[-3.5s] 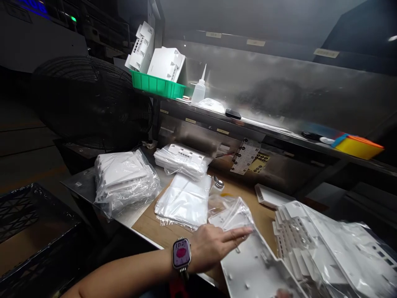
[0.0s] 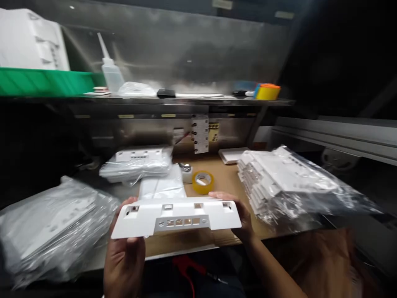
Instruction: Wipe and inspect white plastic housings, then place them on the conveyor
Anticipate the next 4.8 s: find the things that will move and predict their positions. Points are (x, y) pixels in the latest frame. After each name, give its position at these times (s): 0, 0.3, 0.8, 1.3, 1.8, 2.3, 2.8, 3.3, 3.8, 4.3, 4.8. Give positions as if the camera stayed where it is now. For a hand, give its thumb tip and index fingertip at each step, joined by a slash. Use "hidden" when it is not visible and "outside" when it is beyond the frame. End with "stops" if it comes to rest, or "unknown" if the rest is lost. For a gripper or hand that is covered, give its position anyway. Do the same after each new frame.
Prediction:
white plastic housing: (177, 217) (164, 224) (171, 225) (170, 226) (167, 230) (168, 230) (173, 230) (179, 232) (185, 229) (180, 225) (149, 237)
left hand: (133, 225)/(128, 202) (114, 250)/(104, 220) (128, 259)/(112, 226) (96, 245)/(128, 234) (75, 263)/(138, 233) (81, 260)/(128, 224) (136, 228)/(140, 222) (155, 248)/(161, 240) (157, 248)/(164, 244) (124, 226)/(136, 212) (118, 248)/(130, 230)
right hand: (223, 212)/(219, 200) (205, 215)/(203, 202) (209, 217)/(210, 202) (213, 222)/(217, 210) (216, 232)/(211, 215) (219, 237)/(214, 218) (220, 230)/(213, 220) (220, 220)/(215, 210) (221, 221)/(218, 215) (229, 232)/(221, 225) (199, 181)/(200, 181)

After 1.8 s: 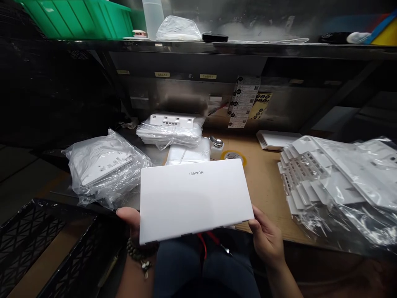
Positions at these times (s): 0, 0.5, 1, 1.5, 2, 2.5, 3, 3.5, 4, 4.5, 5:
white plastic housing: (194, 199) (196, 201) (199, 202) (207, 206) (213, 205) (209, 200) (175, 199) (181, 190) (186, 189) (190, 188) (173, 193)
small white wiping pad: (232, 161) (232, 161) (232, 161) (232, 161) (232, 161) (232, 161) (229, 159) (197, 190) (167, 228) (162, 229) (239, 200)
left hand: (116, 202)/(166, 193) (121, 201)/(159, 184) (166, 189)/(169, 185) (183, 214)/(189, 208) (186, 216)/(192, 213) (155, 184)/(166, 174) (149, 200)/(159, 187) (165, 190)/(176, 177) (172, 192)/(184, 176) (173, 194)/(187, 177) (142, 205)/(152, 174)
right hand: (248, 220)/(246, 201) (250, 225)/(250, 206) (251, 218)/(246, 206) (253, 208)/(251, 196) (253, 210)/(252, 202) (264, 225)/(258, 216) (229, 160)/(231, 161) (199, 194)/(198, 186) (173, 231)/(168, 226) (169, 233)/(165, 229) (236, 200)/(234, 197)

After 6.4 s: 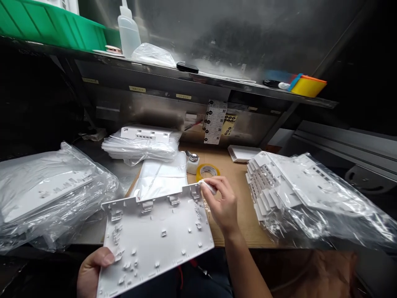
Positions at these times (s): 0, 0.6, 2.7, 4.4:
white plastic housing: (158, 238) (168, 234) outside outside
small white wiping pad: (208, 187) (218, 188) (208, 175) (208, 175)
red air blow gun: (189, 267) (189, 267) (161, 280) hidden
left hand: (109, 265)/(105, 240) (135, 256)/(156, 211) outside unknown
right hand: (205, 187)/(204, 183) (213, 187)/(213, 183) outside (185, 280)/(160, 279)

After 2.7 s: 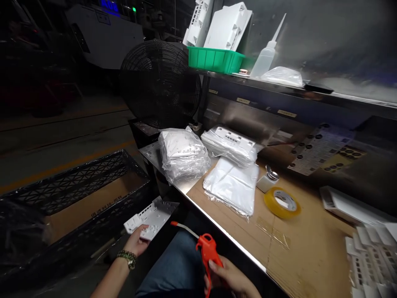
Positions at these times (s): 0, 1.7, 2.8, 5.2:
white plastic housing: (151, 219) (203, 243) (309, 273) (236, 221)
red air blow gun: (208, 252) hidden (234, 259) hidden
right hand: (210, 264)/(200, 263) (250, 267)/(221, 248) outside/(343, 294) (281, 224)/(259, 217)

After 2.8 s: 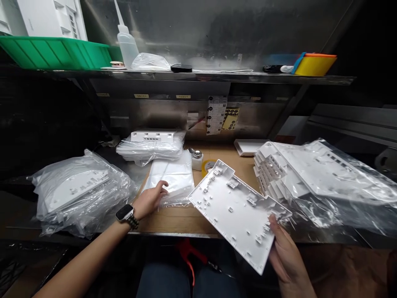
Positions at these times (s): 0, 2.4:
white plastic housing: (239, 214) (176, 221)
left hand: (167, 198)/(168, 188) (165, 179)/(173, 170)
right hand: (269, 214)/(257, 210) (208, 196)/(197, 199)

